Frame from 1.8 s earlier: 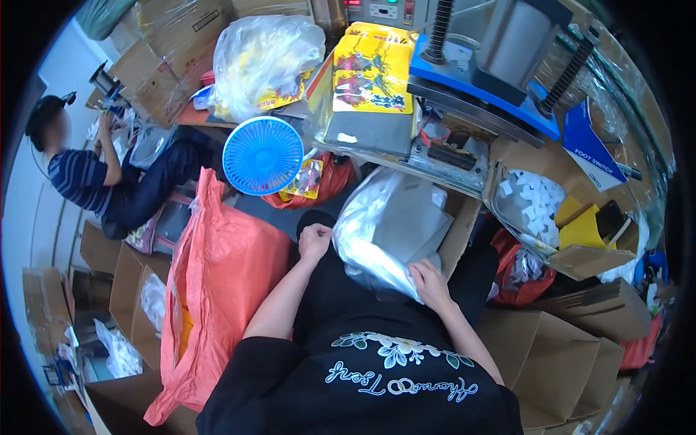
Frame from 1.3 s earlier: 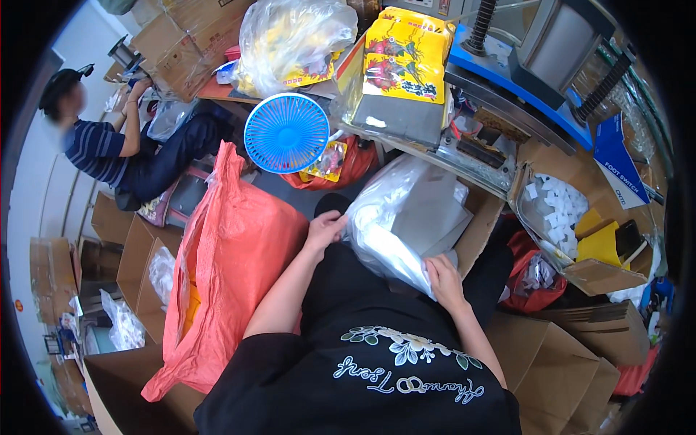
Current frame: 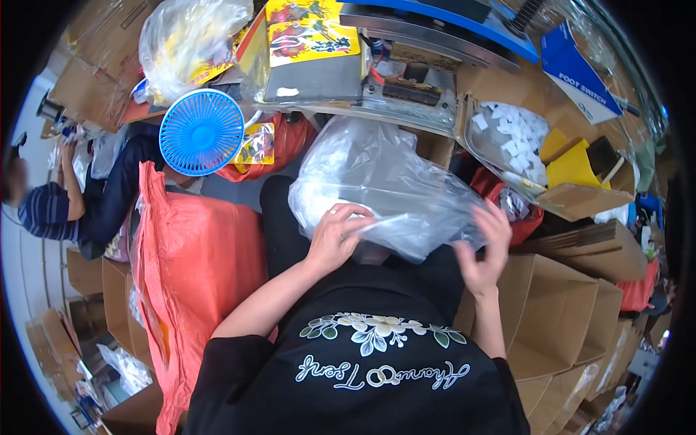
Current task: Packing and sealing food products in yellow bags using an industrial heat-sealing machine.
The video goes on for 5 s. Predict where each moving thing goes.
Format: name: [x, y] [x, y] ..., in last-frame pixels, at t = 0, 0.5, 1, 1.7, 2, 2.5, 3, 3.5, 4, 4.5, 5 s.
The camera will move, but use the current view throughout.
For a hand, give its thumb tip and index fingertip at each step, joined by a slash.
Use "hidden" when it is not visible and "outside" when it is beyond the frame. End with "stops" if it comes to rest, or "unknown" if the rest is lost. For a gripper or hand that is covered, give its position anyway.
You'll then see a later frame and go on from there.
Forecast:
large clear plastic bag: [375, 190] [368, 195] [365, 200] [360, 198] [364, 189] [376, 193] [385, 216] [386, 227] [389, 223] [386, 216] [378, 192]
left hand: [354, 235]/[373, 221] [321, 199]/[328, 185] [274, 199]/[279, 202] [273, 221]/[283, 212] [286, 204]/[278, 188] [318, 147]/[303, 135] unknown
right hand: [463, 236]/[484, 210] [459, 250]/[455, 242] [442, 279]/[437, 270] [431, 284]/[418, 270] [425, 257]/[424, 249] [457, 161]/[459, 162] [479, 165]/[479, 161] [475, 186]/[476, 178] [474, 192]/[481, 192] [399, 202]/[398, 188] [379, 214]/[376, 205]

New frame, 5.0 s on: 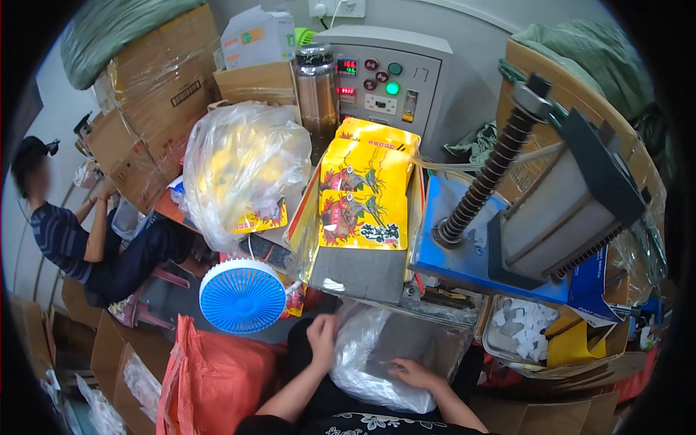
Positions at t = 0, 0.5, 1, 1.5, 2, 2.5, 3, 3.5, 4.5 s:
large clear plastic bag: [394, 359] [397, 363] [400, 365] [389, 375] [390, 375] [390, 373] [392, 373] [394, 372] [400, 371]
large red woven sack: [215, 378] [215, 378] [215, 378] [211, 415] [220, 415] [209, 402] stops
left hand: [335, 317]/[341, 317] [366, 239]/[355, 217] [300, 358]/[296, 336] outside [217, 407]/[211, 391] outside outside outside outside
right hand: [390, 372]/[388, 362] [398, 378]/[396, 369] [406, 369]/[403, 362] [403, 372]/[399, 365] stops

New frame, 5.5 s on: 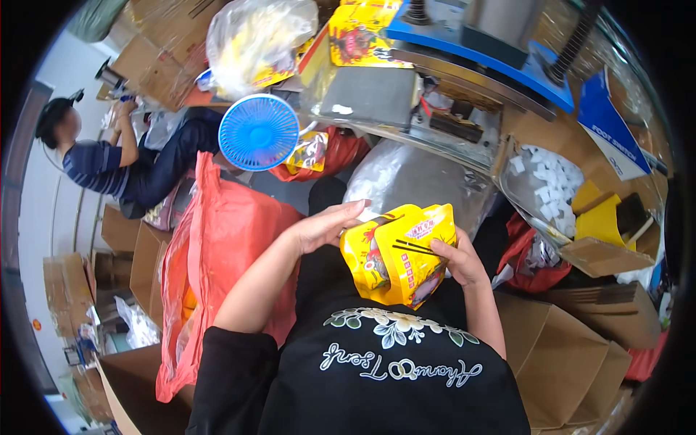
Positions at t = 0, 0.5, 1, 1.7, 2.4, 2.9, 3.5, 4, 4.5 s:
stack of yellow pouches: [400, 252] [399, 244] [448, 236] [412, 253] [411, 266] [434, 267] [440, 312] [458, 283] [454, 275]
left hand: [363, 204]/[373, 208] [355, 220]/[365, 199] [400, 270]/[401, 197] [412, 248]/[424, 236] [412, 274]/[428, 268] [424, 294]/[436, 224] [409, 314]/[444, 255] [428, 293]/[434, 259] [429, 323]/[431, 235]
right hand: [433, 240]/[424, 222] [470, 242]/[454, 230] [465, 227]/[450, 207] [452, 226]/[432, 215] [454, 252]/[473, 215] [463, 325]/[472, 214] [424, 381]/[458, 271] [417, 337]/[489, 243] [442, 286]/[498, 226]

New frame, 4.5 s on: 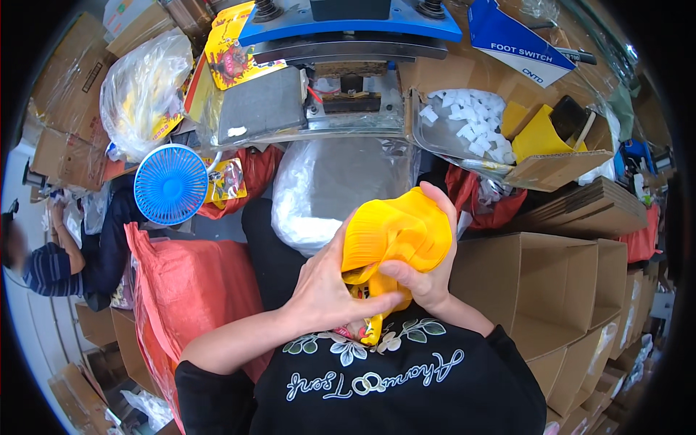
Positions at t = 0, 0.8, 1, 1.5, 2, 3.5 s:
stack of yellow pouches: [391, 256] [379, 254] [367, 237] [399, 196] [409, 228] [384, 318]
left hand: [394, 308]/[362, 221] [372, 261]/[379, 234] [375, 234]/[366, 211] [333, 249]/[350, 214] [369, 242]/[350, 166] [340, 308]/[365, 199]
right hand: [385, 270]/[424, 186] [444, 247]/[410, 175] [408, 223]/[401, 196] [437, 189]/[438, 177] [487, 246]/[443, 198] [447, 303]/[430, 281]

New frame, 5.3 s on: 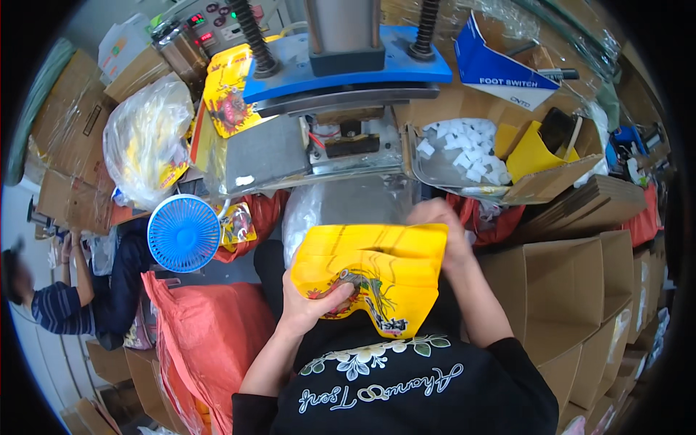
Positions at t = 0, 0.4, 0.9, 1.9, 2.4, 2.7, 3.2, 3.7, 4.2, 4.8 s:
stack of yellow pouches: [368, 277] [321, 207] [333, 222] [350, 259] [485, 289] [422, 296] [405, 289] [390, 302] [384, 253] [275, 186]
left hand: [352, 288]/[339, 253] [323, 237]/[275, 215] [324, 251]/[289, 227] [331, 261]/[285, 208] [421, 300]/[449, 292] [395, 320]/[428, 320] [347, 288]/[345, 260] [374, 311]/[359, 283] [377, 271]/[306, 230] [267, 197]/[227, 169]
right hand: [427, 229]/[419, 228] [354, 270]/[348, 236] [346, 281]/[344, 280] [529, 168]/[519, 197] [427, 266]/[380, 273] [452, 222]/[406, 244] [431, 276]/[417, 238] [414, 301]/[438, 243] [404, 284]/[429, 246] [302, 191]/[315, 167]

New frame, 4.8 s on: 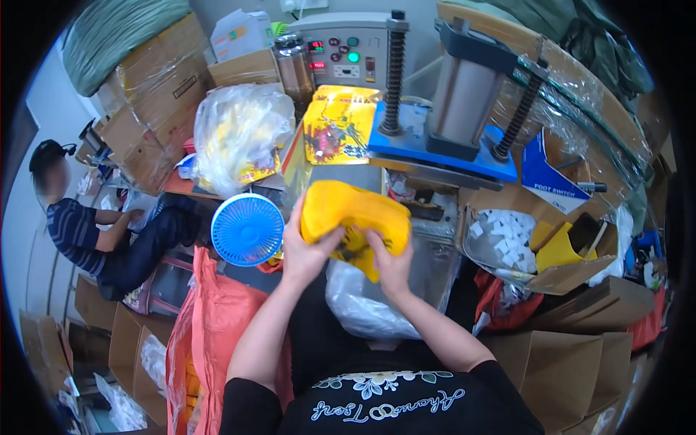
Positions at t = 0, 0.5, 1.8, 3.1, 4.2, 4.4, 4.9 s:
stack of yellow pouches: [355, 223] [339, 155] [343, 154] [343, 162] stops
yellow printed pouch: hidden hidden hidden [390, 213] [416, 235] [421, 228] [421, 228]
yellow printed pouch: hidden hidden hidden hidden [339, 164] [339, 165] [384, 239]
small white plastic spout: hidden hidden hidden [476, 233] hidden hidden [421, 207]
small white plastic spout: hidden hidden hidden hidden [501, 239] [491, 236] [468, 235]
left hand: [341, 230]/[311, 193] [324, 150]/[305, 135] [354, 155]/[363, 132] [379, 233]/[380, 228] [411, 224]/[411, 226] [377, 214]/[366, 189] [383, 251]/[383, 246]
right hand: [369, 234]/[384, 217] [341, 207]/[369, 180] unknown

